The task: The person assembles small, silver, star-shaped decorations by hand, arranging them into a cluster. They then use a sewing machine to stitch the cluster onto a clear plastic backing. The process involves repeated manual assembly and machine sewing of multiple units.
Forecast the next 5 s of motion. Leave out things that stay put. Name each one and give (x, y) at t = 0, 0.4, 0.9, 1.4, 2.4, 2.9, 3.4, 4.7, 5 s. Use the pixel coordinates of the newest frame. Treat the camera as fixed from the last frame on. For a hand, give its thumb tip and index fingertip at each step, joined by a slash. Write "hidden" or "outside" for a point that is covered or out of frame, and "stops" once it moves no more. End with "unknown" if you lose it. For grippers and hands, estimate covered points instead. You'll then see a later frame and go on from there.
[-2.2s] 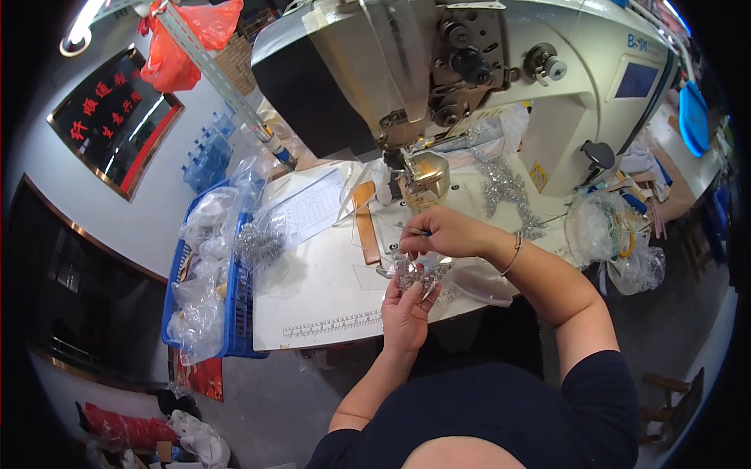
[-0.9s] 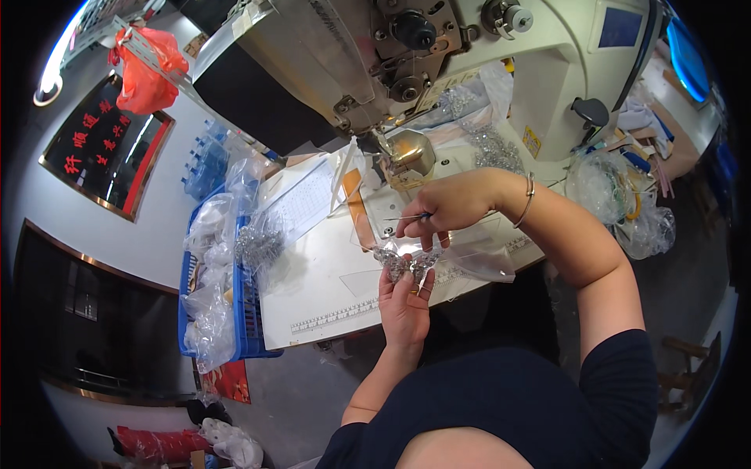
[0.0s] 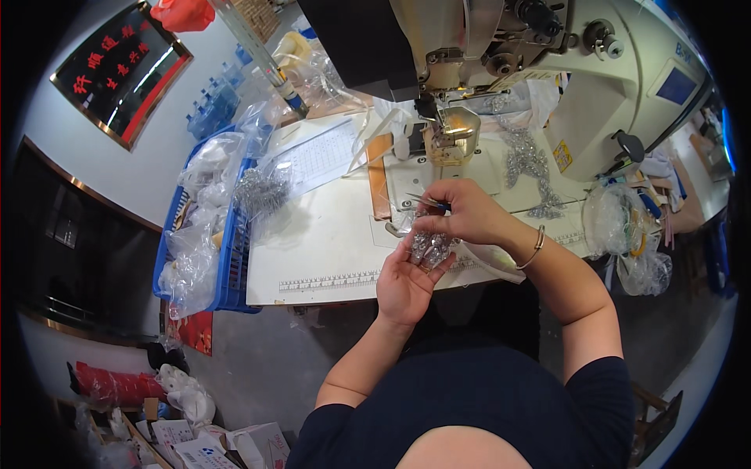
silver rhinestone decoration on clear plastic backing: (431, 246) (430, 247) (408, 236) (449, 269) (437, 284) (447, 227) (444, 191) (447, 222) (442, 228)
green and blue thread snips: (431, 203) (430, 204) (480, 191) (494, 200) (529, 225) stops
left hand: (401, 245)/(422, 225) (400, 246)/(421, 227) (408, 243)/(400, 225) (438, 269)/(451, 248) (429, 273)/(458, 248) (413, 227)/(449, 189) (400, 182)/(436, 159) (439, 229)/(434, 214) (436, 233)/(429, 221)
right hand: (422, 226)/(427, 215) (422, 227)/(427, 216) (464, 208)/(473, 187) (469, 239)/(451, 212) (458, 271)/(460, 260) (465, 222)/(478, 219) (459, 183)/(478, 187) (460, 218)/(468, 224) (454, 230)/(464, 229)

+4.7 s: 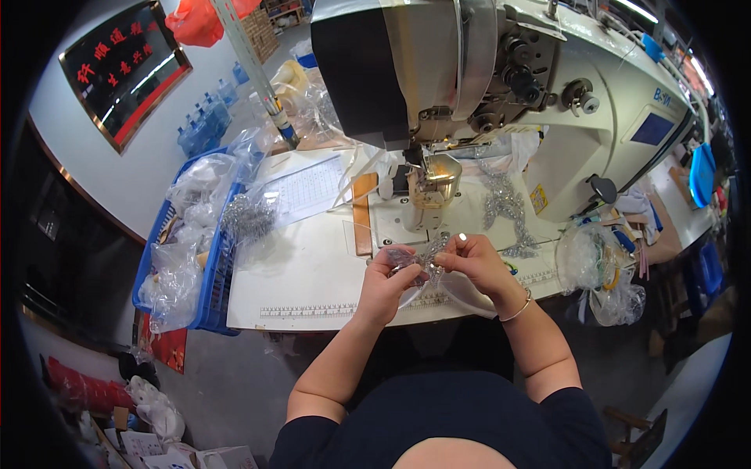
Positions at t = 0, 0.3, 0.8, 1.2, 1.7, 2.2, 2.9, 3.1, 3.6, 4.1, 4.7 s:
silver rhinestone decoration on clear plastic backing: (425, 260) (420, 266) (417, 269) (416, 275) (415, 262) (441, 277) (437, 264) (431, 265) stops
left hand: (417, 267)/(413, 252) (414, 270)/(408, 258) (407, 276)/(402, 266) (410, 288)/(397, 261) (409, 274)/(415, 252) (335, 253)/(410, 263) (398, 285)/(403, 247) (417, 311)/(405, 255) (417, 285)/(403, 251) (410, 278)/(403, 251) (420, 288)/(404, 254)
right hand: (437, 257)/(444, 263) (431, 268)/(440, 267) (428, 269)/(431, 271) (436, 270)/(440, 263) (426, 299)/(423, 291) (455, 281)/(458, 266) (449, 273)/(456, 260) stops

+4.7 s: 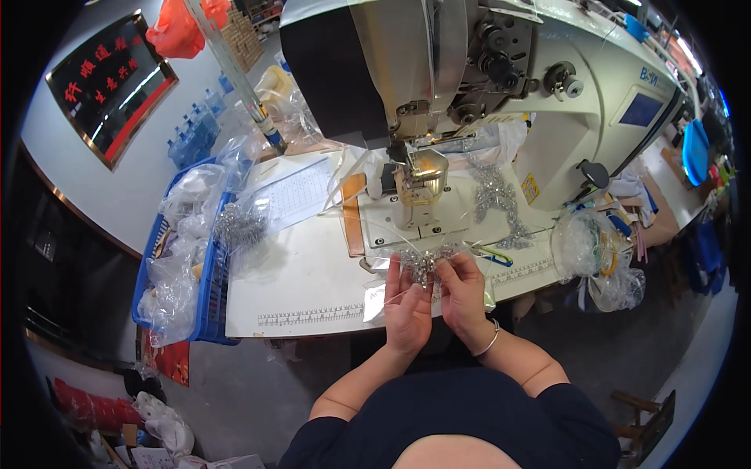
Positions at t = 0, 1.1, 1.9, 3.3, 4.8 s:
silver rhinestone decoration on clear plastic backing: (424, 263) (422, 281) (421, 314) (412, 181) (411, 180)
left hand: (415, 286)/(396, 253) (409, 283)/(397, 251) (412, 311)/(436, 274) (392, 164)/(394, 159) (390, 157)/(392, 147)
right hand: (440, 266)/(446, 255) (476, 262)/(478, 242) (435, 304)/(437, 290) (422, 163)/(420, 163) (425, 164)/(434, 171)

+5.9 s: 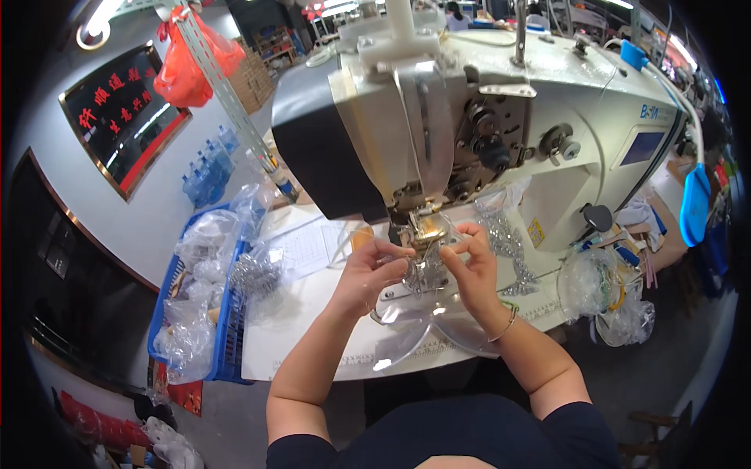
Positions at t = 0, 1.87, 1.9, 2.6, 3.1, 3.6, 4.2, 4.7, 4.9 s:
silver rhinestone decoration on clear plastic backing: (422, 265) (419, 239) (420, 240) (419, 241) (420, 240) (427, 324) (400, 338) (405, 352) (407, 354)
green and blue thread snips: hidden hidden hidden hidden hidden (499, 301) (522, 273) (417, 343) (421, 342)
left hand: (402, 264)/(397, 253) (397, 230)/(401, 219) (397, 229)/(401, 219) (394, 231)/(396, 211) (394, 233)/(399, 217) (416, 331)/(413, 304) (397, 358)/(381, 345) stops
right hand: (441, 253)/(448, 258) (433, 213)/(433, 206) (433, 213)/(434, 206) (432, 215)/(435, 211) (434, 216)/(439, 213) (509, 305)/(510, 293) (529, 286)/(524, 281) (430, 349)/(426, 329) (434, 347)/(431, 326)

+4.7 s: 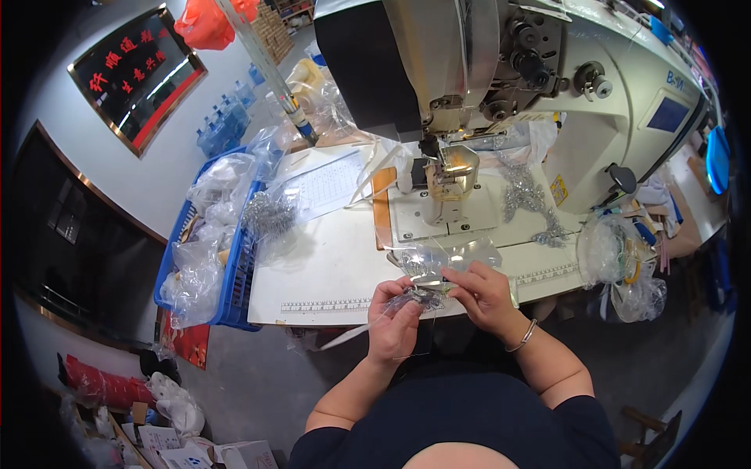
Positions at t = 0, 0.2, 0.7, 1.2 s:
silver rhinestone decoration on clear plastic backing: (422, 294) (424, 297) (423, 294) (441, 281)
green and blue thread snips: (437, 284) (441, 282) (440, 283) (460, 249)
left hand: (413, 306)/(399, 290) (414, 306)/(401, 289) (415, 306)/(401, 288) (431, 311)/(441, 307)
right hand: (448, 294)/(445, 271) (453, 290)/(452, 267) (453, 295)/(452, 269) (464, 273)/(444, 269)

